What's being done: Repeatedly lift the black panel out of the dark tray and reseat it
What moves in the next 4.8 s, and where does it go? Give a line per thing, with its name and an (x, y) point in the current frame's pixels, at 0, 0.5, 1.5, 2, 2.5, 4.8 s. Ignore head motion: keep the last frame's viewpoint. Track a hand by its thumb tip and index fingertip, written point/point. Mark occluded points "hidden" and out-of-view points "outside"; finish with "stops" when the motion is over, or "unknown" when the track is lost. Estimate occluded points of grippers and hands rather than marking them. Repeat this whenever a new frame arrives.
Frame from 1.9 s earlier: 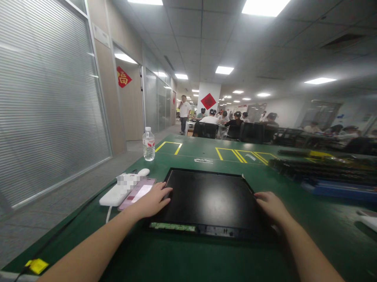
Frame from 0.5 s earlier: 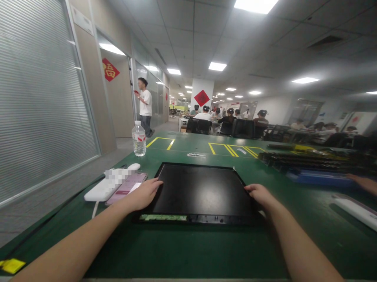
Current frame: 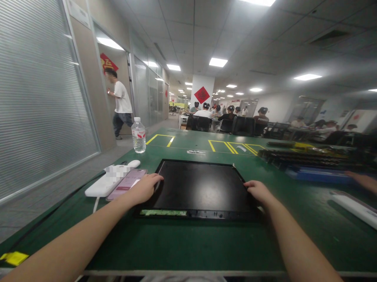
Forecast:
black rectangular panel: (199, 184) (198, 184) (199, 182) (199, 181) (199, 181) (215, 171)
left hand: (150, 186)/(164, 181) (151, 186)/(163, 180) (154, 182)/(161, 168) (156, 177)/(155, 168) (161, 175)/(157, 167) (159, 168)/(163, 167)
right hand: (249, 192)/(242, 186) (248, 191)/(242, 186) (250, 191)/(243, 186) (250, 191)/(243, 186) (250, 191)/(243, 187) (261, 174)/(262, 175)

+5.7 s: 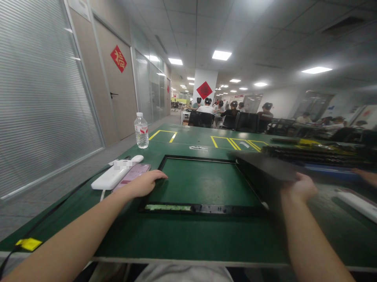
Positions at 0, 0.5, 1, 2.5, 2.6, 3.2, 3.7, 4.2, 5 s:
black rectangular panel: (261, 164) (260, 167) (259, 167) (254, 163) (253, 163) (236, 163) (218, 162) (211, 158) (207, 166)
left hand: (154, 185)/(169, 180) (152, 184)/(168, 180) (152, 184)/(169, 180) (158, 182)/(169, 179) (159, 181)/(169, 178) (160, 161)/(159, 156) (163, 166)/(168, 160) (161, 163)/(162, 154) (164, 168)/(162, 163)

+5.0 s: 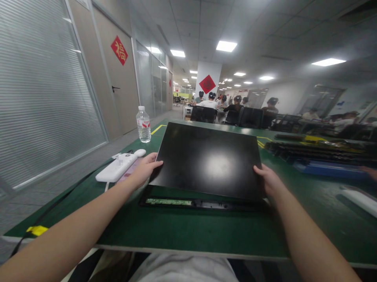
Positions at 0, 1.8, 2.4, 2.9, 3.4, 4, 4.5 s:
black rectangular panel: (210, 161) (209, 168) stops
left hand: (166, 162)/(165, 157) (169, 176)/(165, 164) stops

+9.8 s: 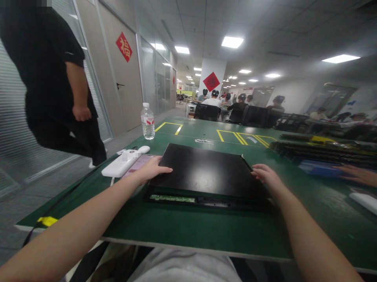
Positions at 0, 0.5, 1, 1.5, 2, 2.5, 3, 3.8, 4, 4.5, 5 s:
left hand: (174, 170)/(171, 162) (174, 170)/(172, 163) (175, 171)/(172, 162) (175, 170)/(174, 164) (173, 165)/(172, 161) (172, 163)/(173, 158) (171, 164)/(172, 158) (170, 159)/(172, 152) stops
right hand: (253, 169)/(252, 168) (253, 170)/(254, 171) (255, 170)/(255, 172) (250, 171)/(250, 173) stops

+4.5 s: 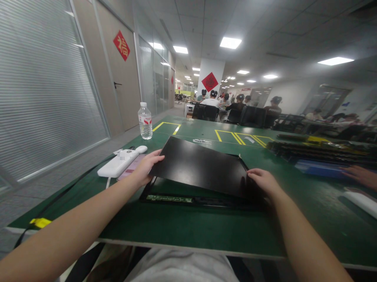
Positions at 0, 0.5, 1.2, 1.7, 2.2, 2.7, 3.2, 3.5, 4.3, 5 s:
left hand: (167, 158)/(170, 150) (166, 158)/(170, 151) (167, 161)/(170, 153) (168, 163)/(168, 154) (166, 163)/(166, 154) (166, 162)/(165, 154) (169, 163)/(168, 156) (170, 165)/(167, 156) stops
right hand: (249, 175)/(246, 174) (250, 175)/(246, 175) (250, 175)/(246, 175) (250, 175)/(246, 175) (250, 175)/(247, 175) (251, 178)/(246, 175) (255, 180)/(248, 176) stops

